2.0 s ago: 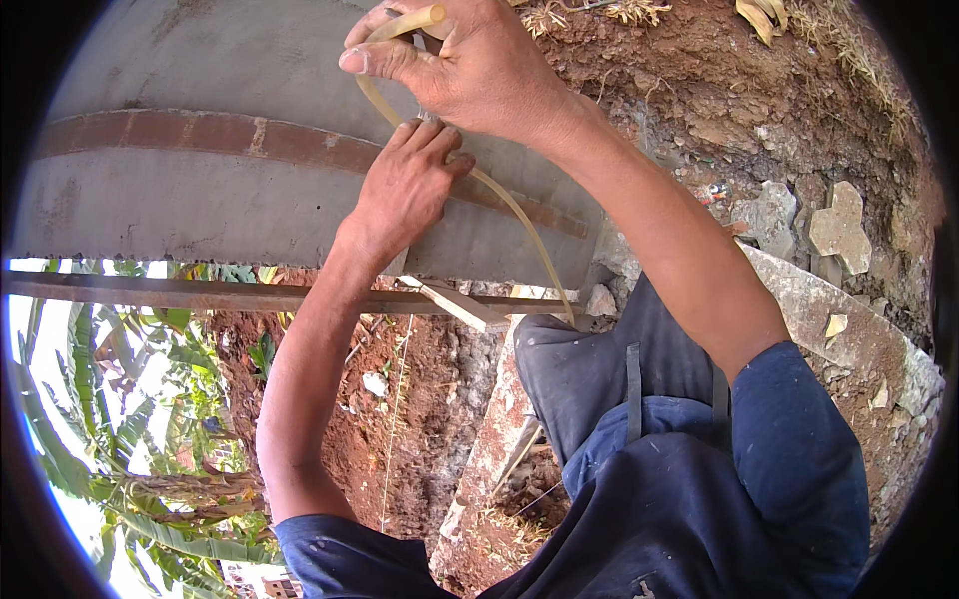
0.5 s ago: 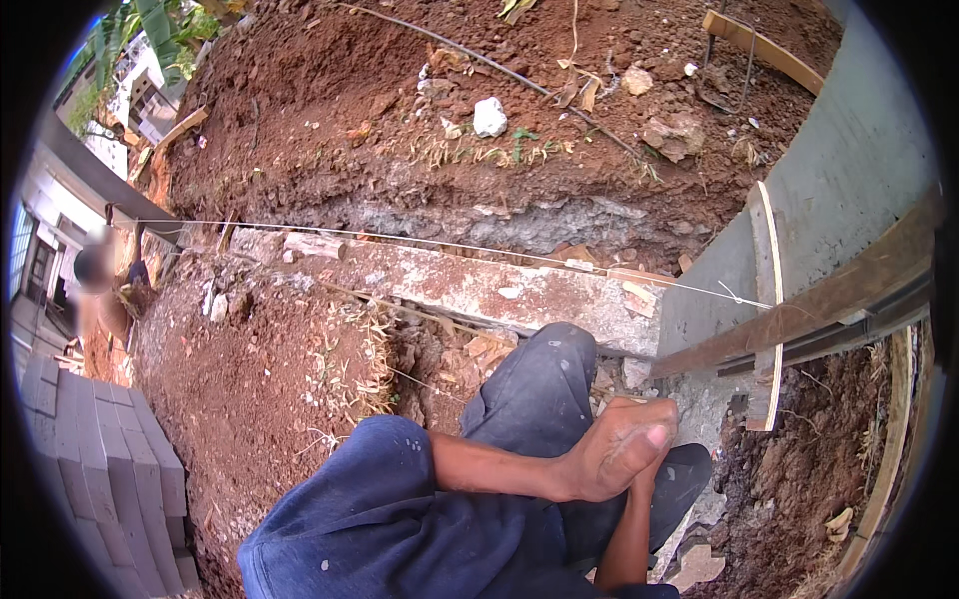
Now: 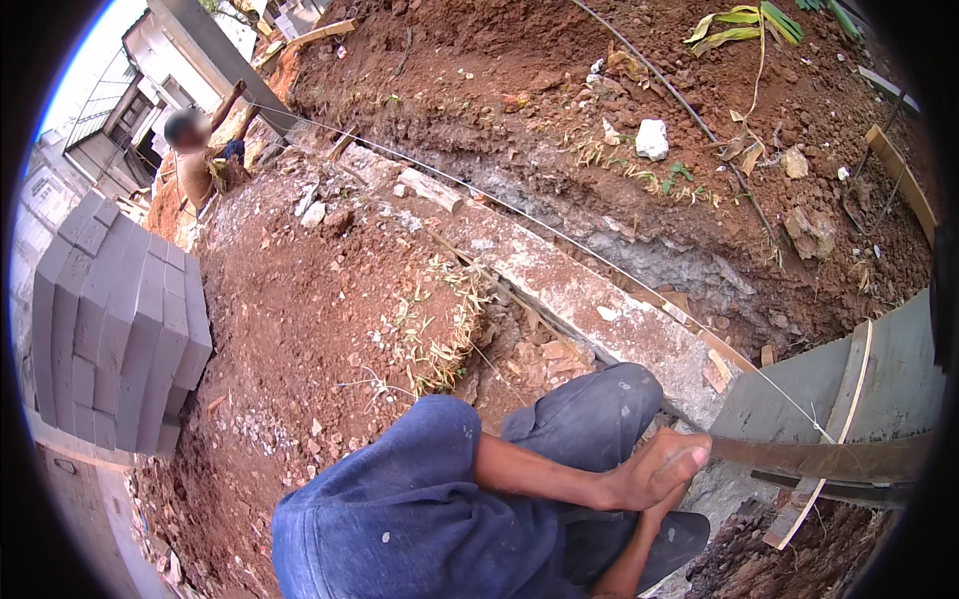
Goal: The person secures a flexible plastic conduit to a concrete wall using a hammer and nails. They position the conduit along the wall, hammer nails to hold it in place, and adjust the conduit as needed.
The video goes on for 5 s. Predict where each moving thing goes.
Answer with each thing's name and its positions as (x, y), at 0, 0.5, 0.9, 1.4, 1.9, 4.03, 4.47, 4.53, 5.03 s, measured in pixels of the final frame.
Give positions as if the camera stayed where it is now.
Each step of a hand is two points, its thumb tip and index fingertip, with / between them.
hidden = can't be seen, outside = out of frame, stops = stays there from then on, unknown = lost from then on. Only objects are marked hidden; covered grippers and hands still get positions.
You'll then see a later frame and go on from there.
left hand: (700, 454)/(680, 473) (786, 229)/(753, 358) (564, 135)/(570, 208) (388, 306)/(441, 359) unknown
right hand: (658, 463)/(662, 462) (633, 498)/(661, 477) (631, 498)/(651, 468) (724, 538)/(736, 536) (256, 572)/(311, 562) outside unknown

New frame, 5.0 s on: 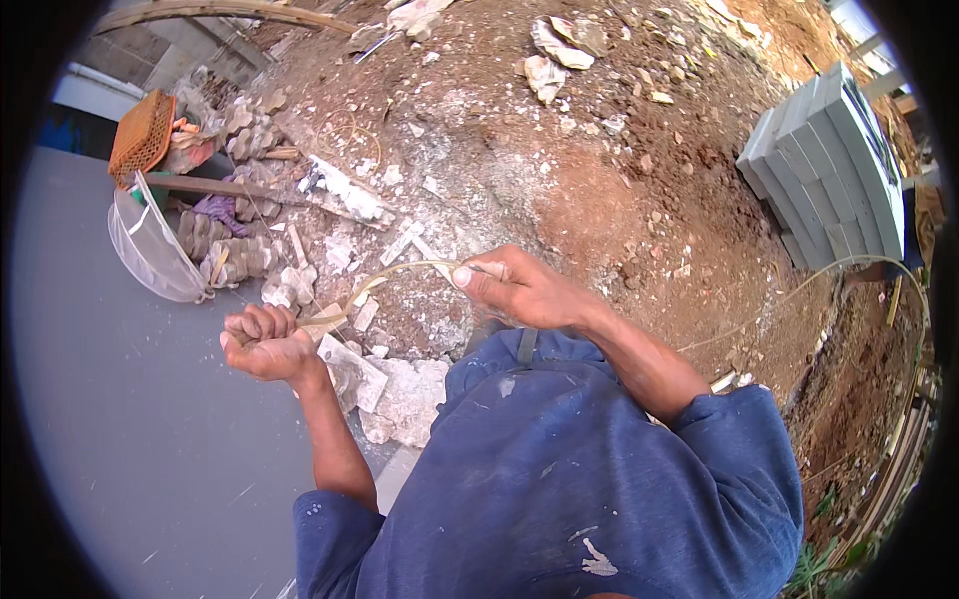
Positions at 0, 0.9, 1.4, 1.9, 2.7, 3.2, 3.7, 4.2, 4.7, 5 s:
translucent yellowish flexible plastic tube: (387, 273) (278, 151) (291, 100) (266, 61) (251, 28) (244, 14) (231, 36) (182, 51) (212, 26) (215, 16)
left hand: (218, 339)/(251, 348) (137, 202)/(157, 202) (169, 126)/(185, 125) (169, 87)/(181, 87) (157, 65)/(166, 63) (155, 60)/(163, 60) (157, 58)/(159, 60) (151, 57)/(158, 54) (161, 40)/(167, 40) (160, 34)/(164, 34)
right hand: (455, 271)/(492, 306) (474, 141)/(490, 151) (429, 84)/(442, 100) (400, 58)/(407, 73) (308, 22)/(314, 30) (277, 24)/(285, 29) (272, 41)/(283, 45) (267, 10)/(265, 18) (217, 17)/(216, 26) (214, 16)/(221, 23)

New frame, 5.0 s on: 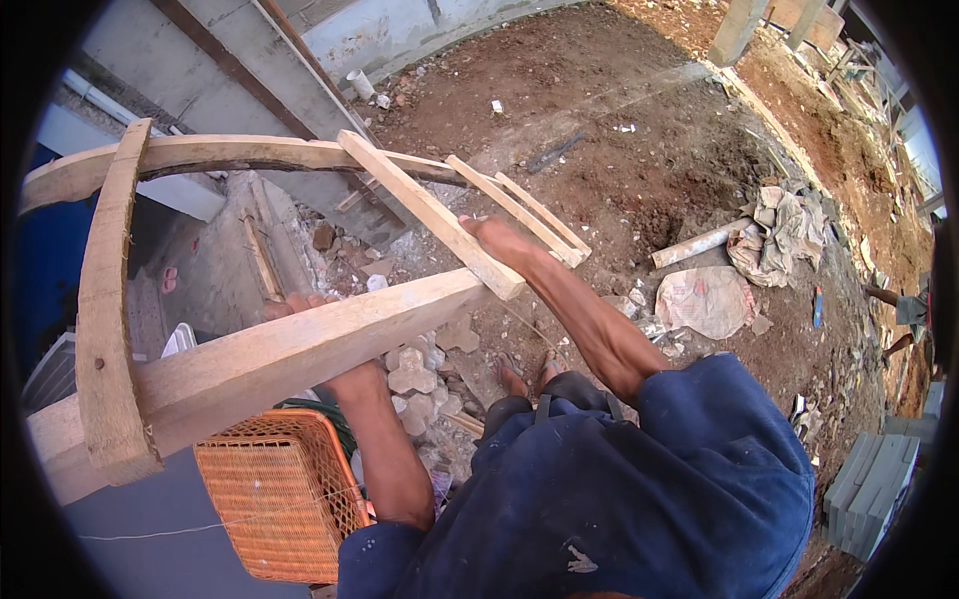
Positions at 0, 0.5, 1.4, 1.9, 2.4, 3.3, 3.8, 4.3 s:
translucent yellowish flexible plastic tube: (527, 325) (301, 431) (439, 347) (429, 287) (466, 269) (375, 267) (397, 228) (382, 212)
left hand: (297, 318)/(316, 314) (284, 410)/(334, 422) (388, 277)/(423, 273) (383, 223)/(417, 224) (425, 232)/(448, 242) (327, 246)/(357, 249) (330, 252)/(355, 253) (334, 197)/(352, 197)
right hand: (461, 223)/(468, 243) (517, 254)/(526, 275) (572, 213)/(560, 239) (589, 228)/(592, 258) (690, 377)/(678, 382) (441, 204)/(450, 193) (453, 219)/(459, 213) (429, 221)/(429, 216)

